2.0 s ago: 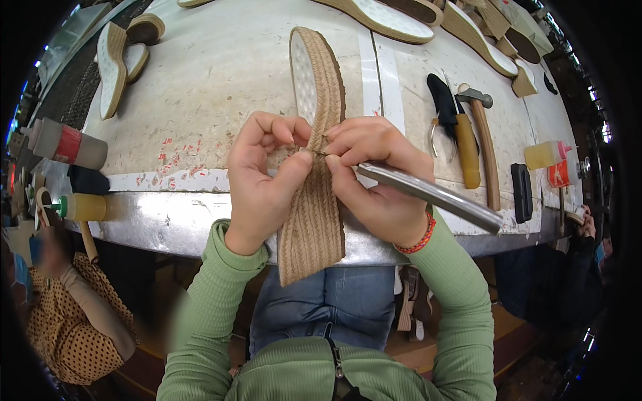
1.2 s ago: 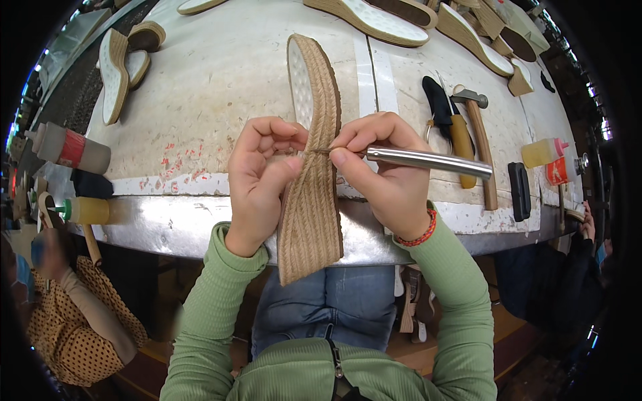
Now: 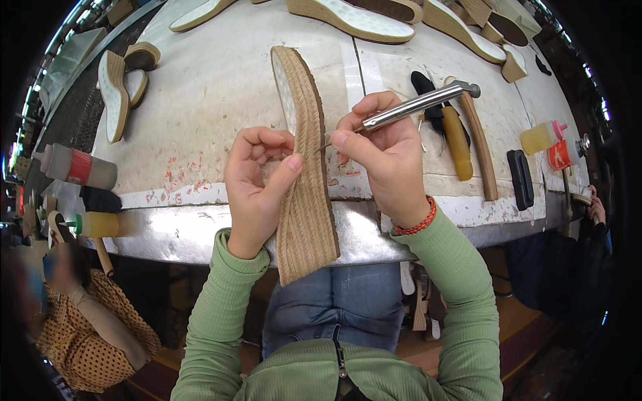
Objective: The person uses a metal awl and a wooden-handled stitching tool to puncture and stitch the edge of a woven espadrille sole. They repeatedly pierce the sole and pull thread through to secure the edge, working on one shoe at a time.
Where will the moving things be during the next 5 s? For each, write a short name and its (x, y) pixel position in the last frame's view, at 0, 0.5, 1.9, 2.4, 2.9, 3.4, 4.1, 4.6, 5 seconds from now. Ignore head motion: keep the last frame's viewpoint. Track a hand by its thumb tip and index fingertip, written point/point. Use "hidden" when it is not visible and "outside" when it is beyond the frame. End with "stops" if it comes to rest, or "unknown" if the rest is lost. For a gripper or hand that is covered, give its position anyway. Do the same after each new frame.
woven jute wedge sole: (309, 168) (303, 169) (307, 171) (306, 172) (308, 173) (309, 177) (307, 187) stops
metal awl: (403, 111) (400, 126) (406, 157) (399, 148) (404, 147) (371, 88) (393, 134) (389, 127) (393, 132)
left hand: (296, 159)/(278, 138) (283, 161)/(268, 131) (296, 175)/(277, 132) (297, 171)/(278, 133) (293, 169)/(277, 129) (295, 171)/(278, 135) (299, 201)/(301, 164) (293, 189)/(299, 168) (296, 189)/(302, 171)
right hand: (337, 137)/(355, 109) (326, 159)/(344, 136) (326, 170)/(336, 159) (320, 165)/(325, 150) (322, 169)/(338, 152) (314, 152)/(324, 122) (322, 178)/(336, 160) stops

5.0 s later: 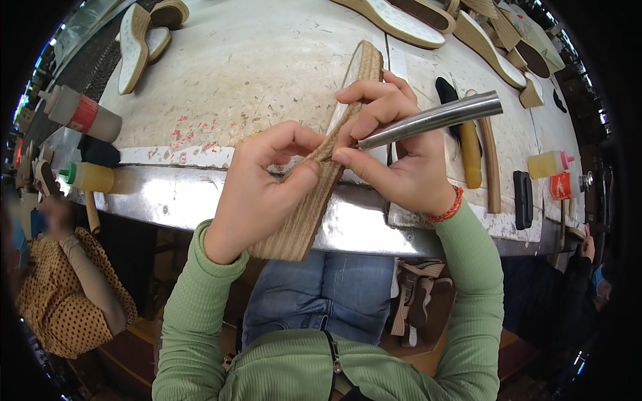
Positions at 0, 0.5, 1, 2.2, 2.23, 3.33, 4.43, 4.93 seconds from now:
woven jute wedge sole: (328, 160) (326, 157) (326, 158) (329, 164) (329, 164) (332, 153) (339, 150) (340, 152)
metal awl: (421, 123) (416, 124) (419, 132) (423, 126) (424, 126) (470, 103) (386, 19) (404, 39)
left hand: (312, 163)/(320, 147) (311, 159)/(323, 147) (309, 163)/(317, 146) (320, 166)/(323, 153) (320, 165)/(323, 152) (328, 156)/(325, 133) (340, 133)/(341, 107) (331, 127)/(339, 99)
right hand: (339, 155)/(360, 135) (335, 159)/(354, 140) (334, 155)/(349, 138) (345, 152)/(365, 136) (344, 152)/(363, 136) (401, 105)/(424, 86) (349, 97)/(355, 60) (356, 104)/(364, 65)

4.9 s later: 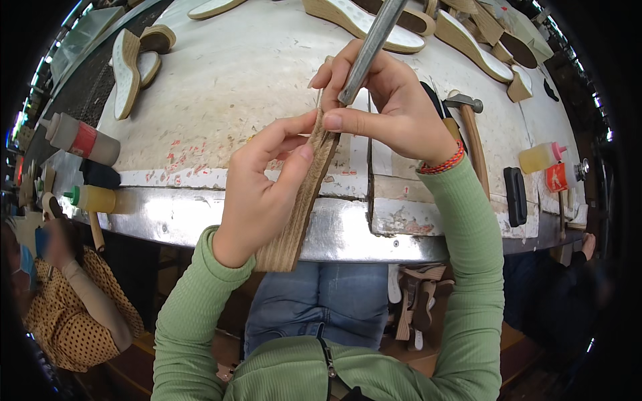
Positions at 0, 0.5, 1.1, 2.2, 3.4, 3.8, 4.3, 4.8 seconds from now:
metal awl: (369, 52) (349, 47) (364, 50) (367, 47) (378, 128) (380, 131) (383, 129) (423, 96)
left hand: (308, 146)/(315, 117) (313, 148)/(316, 119) (313, 150)/(315, 126) (314, 142)/(319, 121) (297, 190)/(298, 159) (298, 185)/(301, 161) (301, 183)/(303, 158) (285, 94)/(292, 83)
right hand: (327, 122)/(333, 84) (317, 111)/(321, 65) (322, 116)/(333, 70) (326, 102)/(339, 63) (316, 164)/(334, 136) (315, 166)/(333, 143) (325, 152)/(348, 131) (386, 107)/(396, 91)

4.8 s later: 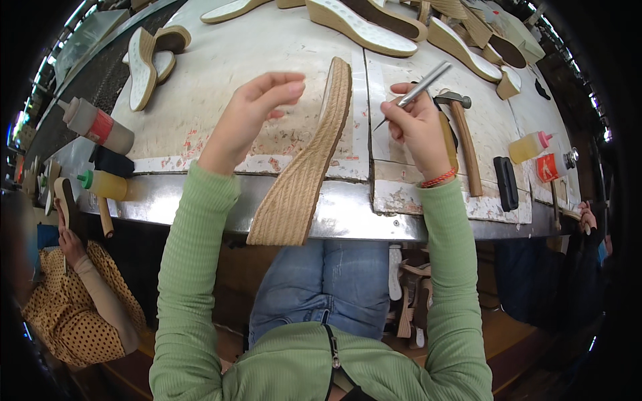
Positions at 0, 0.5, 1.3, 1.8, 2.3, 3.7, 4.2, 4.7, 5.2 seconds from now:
woven jute wedge sole: (317, 156) (318, 156) (300, 141) (293, 137) (292, 139) (291, 133) (291, 132) (287, 135) (291, 138)
metal awl: (415, 92) (382, 97) (373, 102) stops
wooden-handled stitching tool: (448, 140) (448, 140) (444, 128) (393, 215) (413, 182) (327, 236) (327, 236) (324, 235) (332, 235)
black cloth: (418, 96) (418, 96) (418, 96) (391, 210) (385, 218) (380, 68) stops
left hand: (299, 90)/(303, 82) (362, 92)/(336, 69) (271, 52)/(272, 46) (247, 50)/(248, 38) (255, 52)/(257, 44) (244, 50)/(250, 47) (245, 51)/(248, 46) (236, 53)/(242, 51) (238, 53)/(254, 51)
right hand: (383, 103)/(392, 90) (379, 123)/(389, 99) (438, 134)/(452, 120) (379, 222)/(403, 172) (395, 199)/(414, 150) (319, 253)/(324, 208) (320, 256)/(320, 213) (316, 252)/(317, 205) (329, 253)/(329, 211)

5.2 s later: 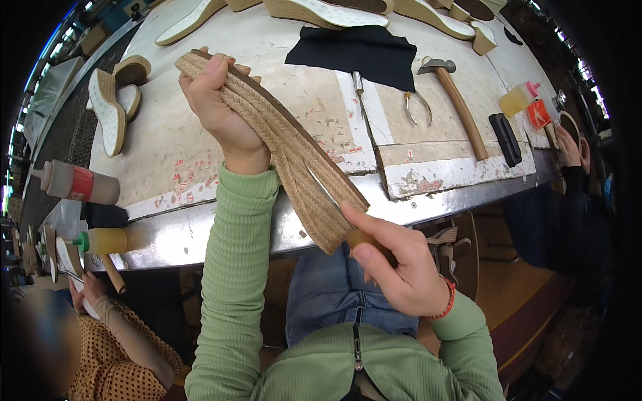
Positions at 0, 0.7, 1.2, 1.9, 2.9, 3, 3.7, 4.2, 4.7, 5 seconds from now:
woven jute wedge sole: (288, 145) (309, 171) (310, 174) stops
wooden-handled stitching tool: (356, 237) (362, 255) (357, 252) (339, 260) (346, 263) (344, 262) (350, 257) (360, 257) (350, 247) (347, 247)
left hand: (207, 67)/(223, 60) (289, 132)/(293, 111) (290, 194)/(291, 171) (289, 197)/(290, 176) (292, 198)/(293, 181) (292, 198)/(294, 179) (293, 188)/(291, 166) (292, 184)/(290, 160) (295, 176)/(292, 153) (294, 177)/(295, 158)
right hand: (358, 257)/(347, 214) (364, 264)/(346, 232) (361, 260)/(342, 225) (340, 273)/(329, 232) (343, 274)/(328, 235) (339, 272)/(329, 236) (349, 263)/(332, 228) (358, 263)/(344, 227) (351, 252)/(336, 216) (346, 256)/(336, 215)

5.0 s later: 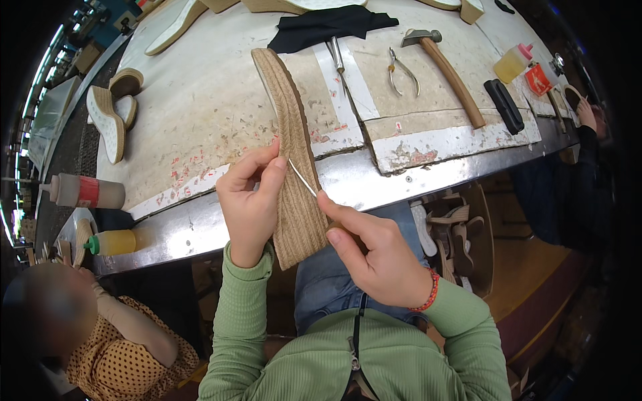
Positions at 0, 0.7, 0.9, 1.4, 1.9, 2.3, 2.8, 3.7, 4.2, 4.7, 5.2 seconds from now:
wooden-handled stitching tool: (335, 226) (339, 231) (337, 231) (346, 232) (357, 245) (346, 243) (336, 240) (345, 252) (363, 248) (361, 269) (362, 276)
left hand: (279, 161)/(278, 142) (279, 160)/(276, 139) (280, 162)/(276, 140) (279, 162)/(275, 141) (269, 187)/(269, 162) (277, 183)/(275, 153) (281, 179)/(277, 153) (282, 196)/(277, 168) (275, 189)/(274, 163) (280, 225)/(273, 194) (297, 243)/(276, 201)
right hand: (335, 235)/(322, 194) (333, 241)/(326, 203) (332, 240)/(324, 205) (341, 239)/(329, 201) (356, 248)/(335, 219) (346, 246)/(324, 216) (334, 255)/(322, 211) (344, 259)/(328, 233) (362, 256)/(343, 222) (359, 273)/(334, 245) (359, 280)/(333, 253)

